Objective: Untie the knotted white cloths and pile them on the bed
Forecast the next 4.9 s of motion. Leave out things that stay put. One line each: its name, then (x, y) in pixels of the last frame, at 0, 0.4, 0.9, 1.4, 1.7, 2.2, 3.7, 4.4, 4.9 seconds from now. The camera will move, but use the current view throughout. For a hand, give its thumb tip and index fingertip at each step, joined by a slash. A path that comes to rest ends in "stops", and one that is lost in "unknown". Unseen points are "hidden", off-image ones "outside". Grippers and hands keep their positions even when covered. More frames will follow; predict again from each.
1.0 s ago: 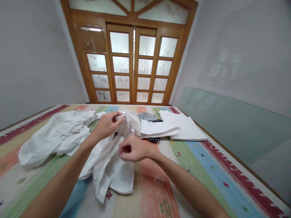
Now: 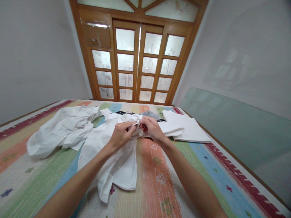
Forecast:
white shirt: (118, 154) (118, 155) (122, 156) (121, 158) (122, 159) (122, 156) (128, 149) (131, 146) (133, 149)
left hand: (135, 126)/(139, 128) (135, 125)/(139, 129) (139, 129)/(141, 129) (136, 128)/(137, 128) (137, 129)/(138, 131) (135, 127)/(137, 129) (118, 111)/(118, 112) (118, 115)/(115, 117) (132, 129)/(129, 129)
right hand: (139, 121)/(144, 126) (136, 120)/(141, 126) (139, 124)/(141, 127) (137, 123)/(141, 128) (137, 122)/(141, 127) (136, 123)/(139, 127) (131, 136)/(132, 136) (137, 122)/(140, 129) (132, 126)/(133, 134)

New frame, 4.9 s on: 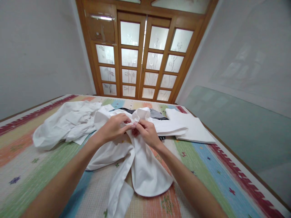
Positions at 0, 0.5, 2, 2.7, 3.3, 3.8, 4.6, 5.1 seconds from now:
left hand: (134, 126)/(131, 126) (135, 125)/(131, 130) (139, 128)/(140, 127) (139, 126)/(135, 127) (138, 125)/(137, 131) (139, 126)/(139, 125) (131, 118)/(128, 119) (123, 110)/(122, 112)
right hand: (134, 123)/(135, 131) (136, 121)/(138, 129) (139, 123)/(141, 130) (140, 121)/(142, 126) (139, 121)/(141, 127) (139, 120)/(141, 126) (155, 111)/(157, 115) (141, 123)/(143, 124)

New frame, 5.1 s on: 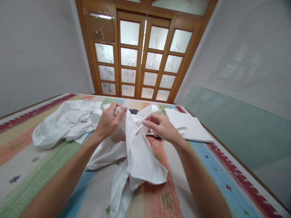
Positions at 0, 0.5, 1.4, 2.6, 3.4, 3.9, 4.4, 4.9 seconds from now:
left hand: (125, 109)/(124, 111) (127, 118)/(128, 114) (143, 129)/(140, 133) (143, 160)/(146, 159) (143, 159)/(144, 156) (143, 160)/(146, 158) (143, 159)/(145, 161) (143, 160)/(143, 165)
right hand: (143, 121)/(145, 123) (144, 122)/(145, 120) (144, 125)/(151, 126) (145, 155)/(147, 155) (143, 154)/(143, 155) (144, 155)/(144, 158) stops

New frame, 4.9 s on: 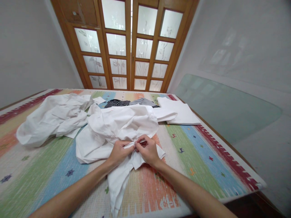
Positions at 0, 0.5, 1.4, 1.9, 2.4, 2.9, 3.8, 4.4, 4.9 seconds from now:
white shirt: (123, 132) (136, 129) (125, 136) (86, 121) (65, 114) (52, 109) (23, 109) stops
white shirt: (181, 112) (181, 112) (181, 112) (181, 112) (181, 112) (177, 110) (180, 101) (134, 138) (133, 141)
left hand: (136, 146)/(137, 150) (126, 139)/(126, 138) (116, 147)/(118, 130) unknown
right hand: (136, 143)/(137, 143) (160, 127)/(160, 126) (120, 161)/(114, 146) (152, 121)/(149, 120) (154, 121)/(153, 123) (169, 120)/(173, 118) (201, 81)/(198, 85) (156, 106)/(156, 102) (138, 133)/(134, 134)

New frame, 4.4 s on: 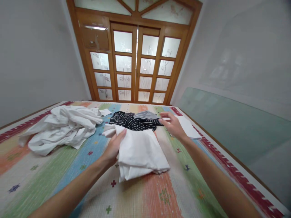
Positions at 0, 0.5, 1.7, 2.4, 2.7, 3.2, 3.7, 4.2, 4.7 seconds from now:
white shirt: (139, 151) (137, 154) (141, 156) (133, 156) (132, 160) (133, 161) (123, 114) (123, 134) (128, 141)
left hand: (127, 130)/(129, 131) (134, 136)/(135, 133) (129, 125)/(132, 123) (121, 116)/(120, 119) (127, 135)/(126, 132) (123, 132)/(121, 130) (101, 95)/(95, 100) (110, 99)/(106, 98) (119, 120)/(119, 120)
right hand: (159, 119)/(159, 116) (142, 146)/(138, 147) (137, 137)/(136, 128) (131, 128)/(136, 130) (132, 122)/(134, 130) (132, 129)/(125, 119) (159, 80)/(159, 86) (138, 107)/(140, 111) (150, 112)/(148, 112)

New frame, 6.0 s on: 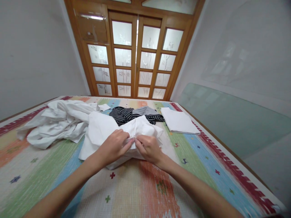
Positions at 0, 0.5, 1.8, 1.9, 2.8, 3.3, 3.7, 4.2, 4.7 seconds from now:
white shirt: (124, 136) (122, 136) (127, 139) (127, 137) (121, 145) (122, 162) (123, 163) stops
left hand: (133, 140)/(128, 144) (132, 144)/(132, 148) (109, 129)/(108, 136) (107, 126)/(108, 132) (99, 103)/(101, 105) (129, 129)/(130, 126) (131, 130)/(128, 131) (131, 130)/(131, 134) (132, 134)/(132, 137)
right hand: (135, 140)/(138, 148) (135, 141)/(137, 146) (156, 127)/(155, 133) (159, 124)/(157, 129) (138, 105)/(137, 115) (132, 124)/(132, 134) (133, 126)/(134, 133) (131, 128)/(133, 133) (130, 132)/(136, 136)

